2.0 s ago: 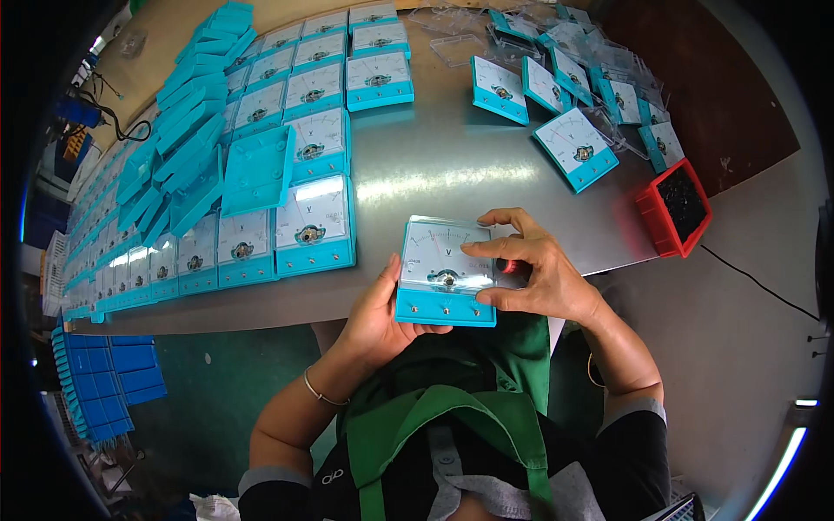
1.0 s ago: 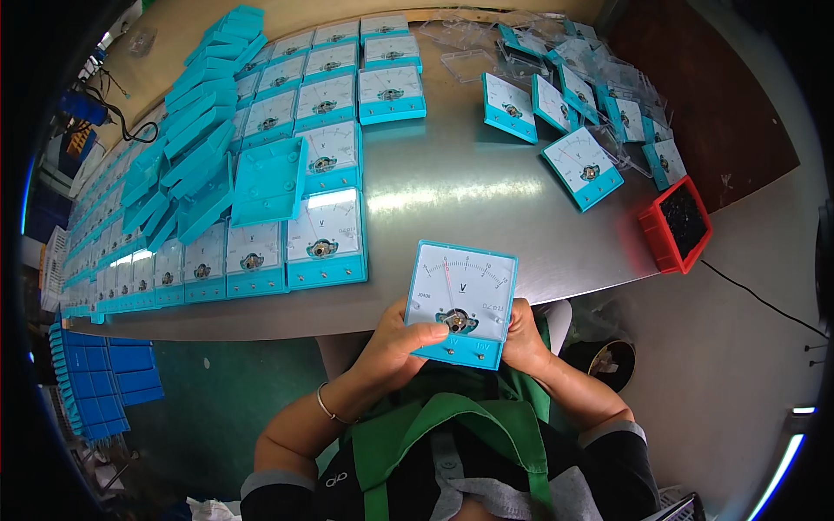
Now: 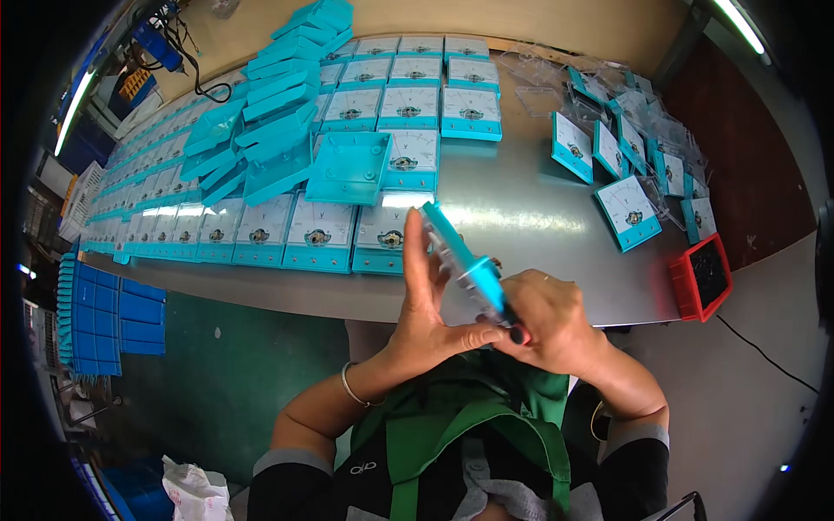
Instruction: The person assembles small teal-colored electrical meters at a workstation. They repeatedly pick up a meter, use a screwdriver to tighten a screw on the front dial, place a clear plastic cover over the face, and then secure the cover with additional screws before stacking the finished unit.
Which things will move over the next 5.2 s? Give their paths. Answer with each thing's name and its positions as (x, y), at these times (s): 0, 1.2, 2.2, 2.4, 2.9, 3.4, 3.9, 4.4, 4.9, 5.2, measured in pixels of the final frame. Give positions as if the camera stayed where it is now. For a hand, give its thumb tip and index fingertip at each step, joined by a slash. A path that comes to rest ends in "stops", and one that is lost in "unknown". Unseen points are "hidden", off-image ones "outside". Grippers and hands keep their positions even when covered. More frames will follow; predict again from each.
teal voltmeter with white dial: (467, 264) (484, 306) (505, 281) (524, 274) (527, 280) (479, 201) (477, 166) stops
teal voltmeter with white dial: (628, 214) (628, 214) (628, 214) (628, 214) (628, 214) (628, 207) (545, 253) (518, 293) (527, 305) (527, 306)
red-handled screwdriver: (516, 331) (554, 268) (552, 309) (560, 322) (581, 304) (579, 297) (577, 290) (584, 272) (575, 289) (622, 282)
teal plastic back case: (349, 168) (527, 240) (518, 268) (533, 260) (535, 259) hidden hidden hidden hidden hidden
clear plastic cover: (452, 264) (466, 291) (492, 279) (514, 283) (522, 287) (479, 189) (478, 155) stops
left hand: (488, 324)/(404, 215) (483, 331)/(469, 246) (513, 335)/(494, 234) (531, 321)/(512, 242) (506, 290)/(496, 230) (472, 240)/(496, 208) (538, 262)/(550, 252) (517, 303)/(520, 293) (524, 320)/(528, 308) (524, 326)/(527, 308)
right hand: (493, 316)/(507, 297) (528, 287)/(544, 222) (522, 334)/(533, 254) (525, 329)/(556, 265) (542, 308)/(552, 266) (604, 228)/(630, 196) (546, 308)/(576, 240) (612, 250)/(595, 240) (603, 254)/(590, 250) (611, 270)/(609, 247)

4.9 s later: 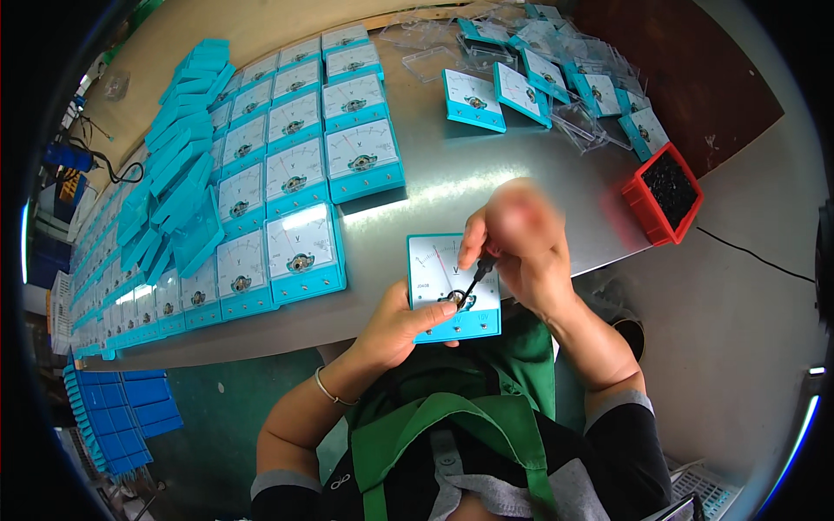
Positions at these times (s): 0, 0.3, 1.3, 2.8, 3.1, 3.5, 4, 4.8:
teal voltmeter with white dial: (453, 288) (458, 288) (430, 264) (497, 319) (480, 326) (477, 326) (471, 326) (471, 323)
red-handled screwdriver: (486, 262) (544, 237) (547, 260) hidden hidden (510, 265) (494, 265) (473, 218)
clear plastic cover: hidden hidden (530, 185) (462, 237) stops
left hand: (454, 305)/(459, 288) (457, 311)/(460, 288) (433, 298)/(433, 279) (482, 348)/(492, 313) (464, 353)/(477, 318) (456, 349)/(463, 323) stops
right hand: (507, 213)/(494, 212) (524, 228)/(517, 200) (548, 244)/(538, 216) (650, 187)/(651, 180) (662, 183)/(663, 175) (493, 267)/(487, 258) (485, 274)/(480, 266) (466, 262)/(454, 242)

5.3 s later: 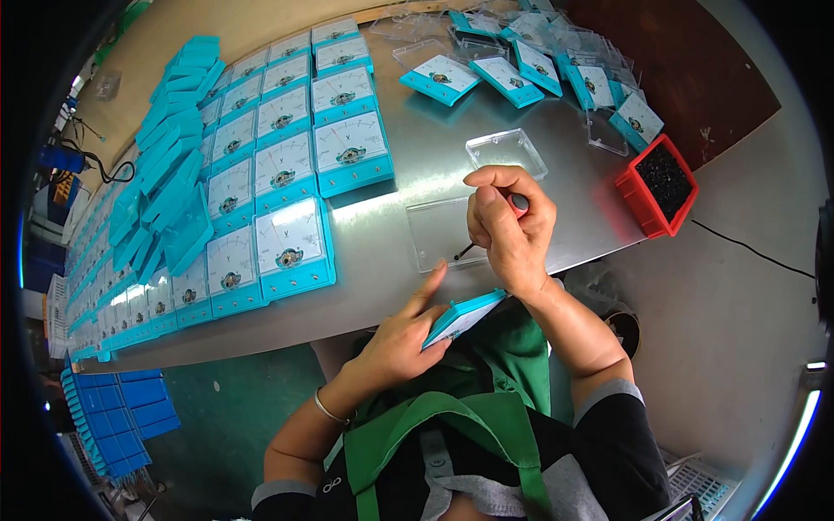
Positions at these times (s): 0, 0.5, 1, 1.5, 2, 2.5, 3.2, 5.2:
teal voltmeter with white dial: (464, 319) (454, 320) (397, 281) (418, 284) (424, 286) (419, 290) (436, 302) (382, 306)
red-handled screwdriver: (493, 227) (483, 230) (516, 241) (499, 269) (487, 273) (473, 292) hidden hidden
teal plastic back case: (186, 231) (186, 231) (186, 231) (186, 231) (186, 231) (186, 231) (186, 231) (439, 221)
clear plastic cover: (446, 234) (444, 235) (480, 230) (443, 252) (428, 264) (418, 273) (436, 288) (362, 298)
small black screw: (456, 257) (452, 255) (478, 252) (444, 284) hidden hidden hidden hidden
left hand: (447, 344)/(454, 310) (442, 341)/(448, 313) (397, 305)/(401, 275) (420, 304)/(421, 275) (367, 276)/(416, 274) (386, 292)/(418, 278) (420, 330)/(428, 293) (384, 340)/(371, 239)
right hand: (481, 187)/(464, 180) (463, 205)/(452, 204) (503, 265)/(487, 215) (470, 310)/(452, 244) (457, 310)/(440, 259) (453, 320)/(422, 276) (443, 328)/(436, 316) (463, 252)/(470, 191)

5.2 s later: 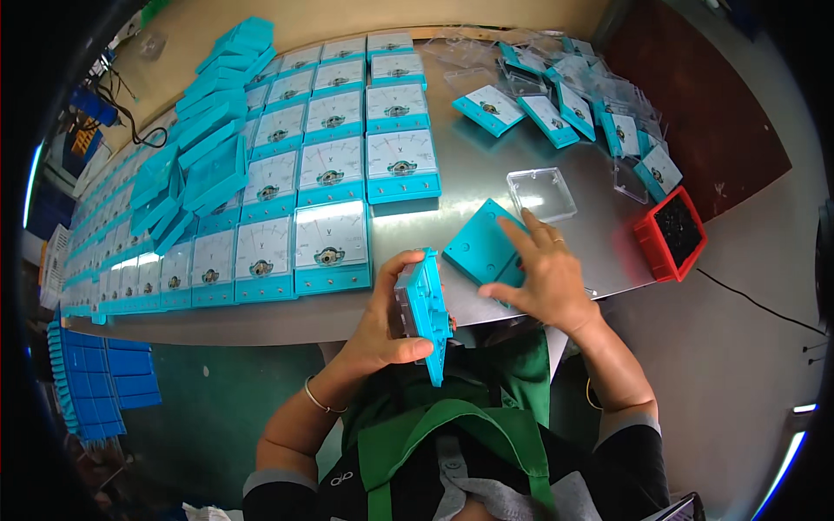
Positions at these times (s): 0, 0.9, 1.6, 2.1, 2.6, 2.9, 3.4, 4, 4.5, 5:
teal voltmeter with white dial: (427, 315) (428, 308) (464, 279) (417, 234) stops
teal voltmeter with white dial: (489, 109) (489, 109) (489, 109) (494, 107) (468, 249) (482, 286) (481, 306) (483, 319) (500, 349) (529, 331)
red-handled screwdriver: hidden (499, 301) (526, 281) (546, 157) (558, 209) (568, 279) (542, 297) (570, 202) (579, 283) (554, 214)
teal plastic back case: (486, 244) (458, 295) (488, 251) hidden hidden hidden hidden hidden hidden hidden
clear plastic cover: (408, 305) (409, 295) (457, 283) (415, 221) stops
clear plastic cover: (541, 195) (541, 195) (541, 195) (541, 195) (541, 195) (541, 195) (541, 195) (543, 199) (540, 243) (514, 270)
left hand: (431, 347)/(419, 250) (443, 339)/(410, 243) (480, 332)/(477, 271) (438, 288)/(449, 225) (441, 248)/(471, 242) (478, 302)/(482, 279) (477, 318)/(483, 296) (474, 347)/(481, 316) (479, 373)/(489, 349) (496, 354)/(526, 326)
right hand: (498, 276)/(513, 220) (477, 330)/(461, 261) (483, 295)/(493, 246) (502, 136)/(509, 127) (529, 294)/(517, 268) (598, 258)/(583, 235) (549, 300)/(536, 268) (551, 204)/(557, 183) (546, 292)/(551, 280) (524, 206)/(526, 202)

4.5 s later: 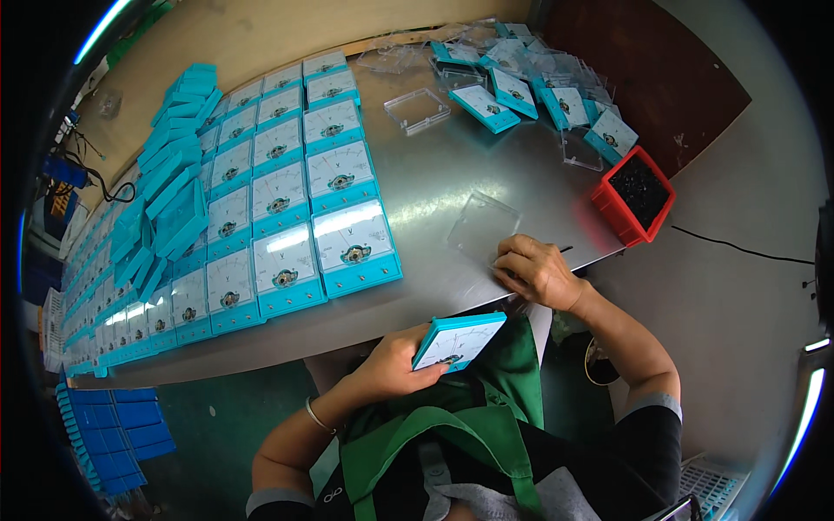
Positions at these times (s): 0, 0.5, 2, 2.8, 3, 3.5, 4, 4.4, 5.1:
teal voltmeter with white dial: (457, 343) (489, 319) (469, 328) (468, 326) (469, 328) (468, 328) (446, 328) (420, 307) (426, 307)
red-handled screwdriver: (532, 262) (492, 199) (505, 269) (505, 237) (498, 247) (493, 247) (492, 242) (487, 260) (477, 289)
clear plastic cover: (483, 231) (463, 262) (456, 254) (456, 252) (459, 255) (455, 254) (450, 249) (471, 248) (426, 286)
left hand: (444, 370)/(450, 344) (462, 348)/(487, 316) (447, 352)/(463, 323) (447, 350)/(462, 323) (446, 349)/(461, 325) (445, 350)/(459, 326) (440, 355)/(443, 325) (424, 333)/(422, 298) (370, 292)/(415, 289)
right hand: (500, 278)/(502, 264) (459, 197)/(462, 192) (475, 279)/(480, 276) (470, 226)/(469, 218) (487, 229)/(473, 223) (472, 235)/(467, 227) (472, 230)/(467, 220) (495, 288)/(478, 238) (457, 335)/(439, 277)

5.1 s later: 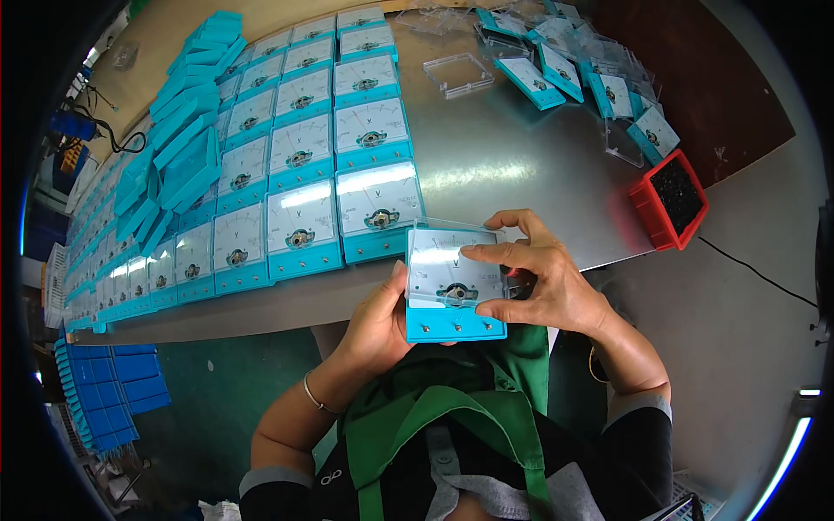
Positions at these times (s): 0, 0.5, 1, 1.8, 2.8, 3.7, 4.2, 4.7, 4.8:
teal voltmeter with white dial: (456, 285) (453, 285) (464, 293) (458, 302) (457, 289) (442, 307) (440, 299) (457, 307) (461, 311)
red-handled screwdriver: (512, 272) (504, 274) (529, 297) hidden (527, 306) (490, 257) (537, 245) (539, 294) (561, 287)
clear plastic cover: (456, 262) (454, 268) (467, 281) (461, 290) (457, 277) (456, 298) (443, 288) (470, 303) (476, 313)
left hand: (394, 262)/(442, 263) (395, 260)/(445, 267) (451, 323)/(460, 278) (436, 336)/(459, 293) (449, 328)/(454, 276) (437, 342)/(415, 249) (429, 329)/(402, 241) (450, 346)/(427, 256) (448, 354)/(436, 268)
right hand: (484, 319)/(472, 254) (481, 317)/(464, 260) (494, 305)/(488, 284) (466, 328)/(451, 291) (497, 317)/(486, 281) (458, 311)/(459, 258) (504, 232)/(513, 234) (499, 309)/(492, 272) (517, 303)/(501, 271)

